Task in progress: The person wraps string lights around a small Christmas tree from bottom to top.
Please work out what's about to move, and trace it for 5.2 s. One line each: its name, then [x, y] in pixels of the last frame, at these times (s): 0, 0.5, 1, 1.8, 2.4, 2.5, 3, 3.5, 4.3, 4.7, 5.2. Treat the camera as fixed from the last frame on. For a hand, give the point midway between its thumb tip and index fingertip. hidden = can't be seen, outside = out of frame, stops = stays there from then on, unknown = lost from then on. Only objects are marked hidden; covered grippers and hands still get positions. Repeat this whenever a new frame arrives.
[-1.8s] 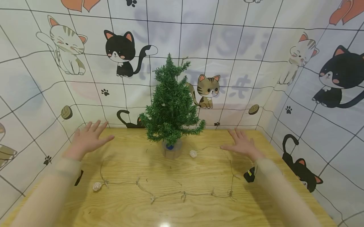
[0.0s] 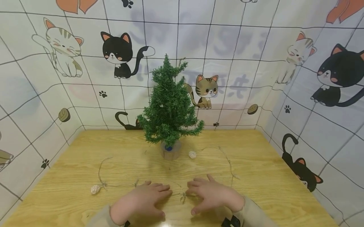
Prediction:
twine string lights with white wicker balls: [183, 195] [181, 200] [175, 208] [170, 191] [158, 180] [159, 177] [157, 177] [171, 188] [165, 169] [166, 161] [166, 146]
left hand: [172, 205] [164, 209] [162, 209] [154, 189] [142, 179] [143, 181] [159, 175] [176, 184] [155, 166] [146, 145] [135, 125]
right hand: [190, 203] [189, 206] [183, 207] [186, 210] [186, 196] [187, 193] [184, 189] [178, 192] [172, 180] [171, 176] [182, 163]

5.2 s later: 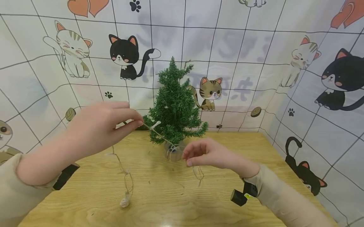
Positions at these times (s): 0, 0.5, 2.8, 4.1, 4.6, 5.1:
twine string lights with white wicker balls: [172, 146] [168, 133] [154, 55] [175, 39] [176, 42] [170, 52]
left hand: [143, 125] [135, 107] unknown
right hand: [187, 163] [188, 152] [209, 97] [217, 90] [216, 89] [211, 89]

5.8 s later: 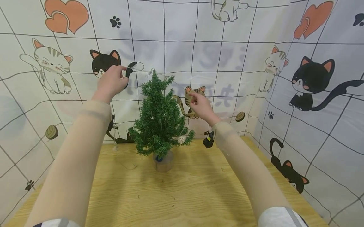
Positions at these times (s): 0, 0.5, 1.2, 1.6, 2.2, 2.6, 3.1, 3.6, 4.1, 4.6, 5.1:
twine string lights with white wicker balls: [152, 71] [155, 65] [156, 68] [160, 65] [142, 87] [135, 97] [127, 106] [116, 108] [125, 111] [107, 121] [121, 140]
left hand: [127, 70] [132, 54] [134, 63] [139, 56] [132, 81] [122, 92] [112, 104] [97, 108] [83, 113] [78, 125] [100, 155]
right hand: [192, 98] [193, 95] [194, 98] [195, 98] [189, 105] [184, 108] [181, 110] [182, 113] [190, 111] [167, 136] [140, 169]

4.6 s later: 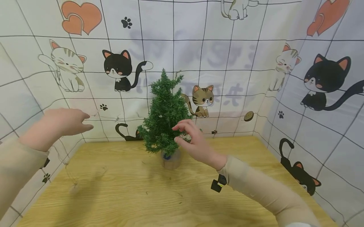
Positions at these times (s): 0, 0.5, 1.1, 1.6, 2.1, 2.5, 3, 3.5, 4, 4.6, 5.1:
twine string lights with white wicker balls: [118, 119] [132, 137] [148, 139] [137, 119] [133, 112] [128, 113] [129, 118] [140, 126] [153, 124] [158, 128] [164, 133]
left hand: [92, 122] [112, 151] [141, 147] [129, 121] [124, 113] [122, 113] [120, 117] [120, 119] [123, 122] [116, 117] [121, 119]
right hand: [176, 134] [149, 166] [143, 143] [141, 119] [140, 112] [134, 115] [135, 119] [155, 129] [170, 126] [179, 134] [183, 142]

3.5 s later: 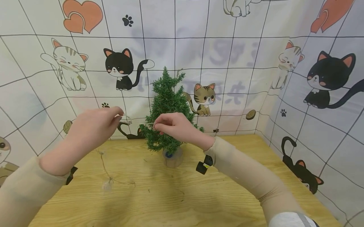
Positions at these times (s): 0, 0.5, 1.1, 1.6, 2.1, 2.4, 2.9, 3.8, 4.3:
twine string lights with white wicker balls: [142, 125] [155, 123] [160, 127] [166, 132] [170, 131] [181, 131] [187, 120] [191, 126] [190, 125]
left hand: [122, 117] [125, 121] [118, 116] [123, 118] [140, 103] [162, 96] [177, 85] [166, 63] [163, 42]
right hand: [157, 127] [172, 125] [181, 132] [185, 141] [185, 134] [189, 111] [184, 88] [195, 70] [197, 66]

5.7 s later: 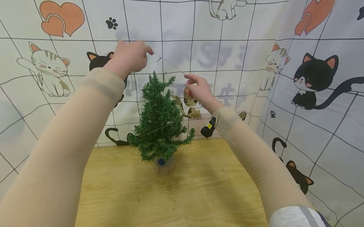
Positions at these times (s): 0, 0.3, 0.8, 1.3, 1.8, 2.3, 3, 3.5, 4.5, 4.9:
twine string lights with white wicker balls: [173, 124] [173, 124] [172, 129] [171, 133] [170, 131] [171, 129] [167, 130] stops
left hand: [149, 52] [148, 62] [131, 74] [121, 90] [113, 96] [107, 110] [106, 119] [130, 105] [137, 77] [137, 83]
right hand: [187, 79] [183, 84] [178, 96] [179, 101] [180, 104] [180, 106] [178, 87] [146, 95] [152, 93] [154, 93]

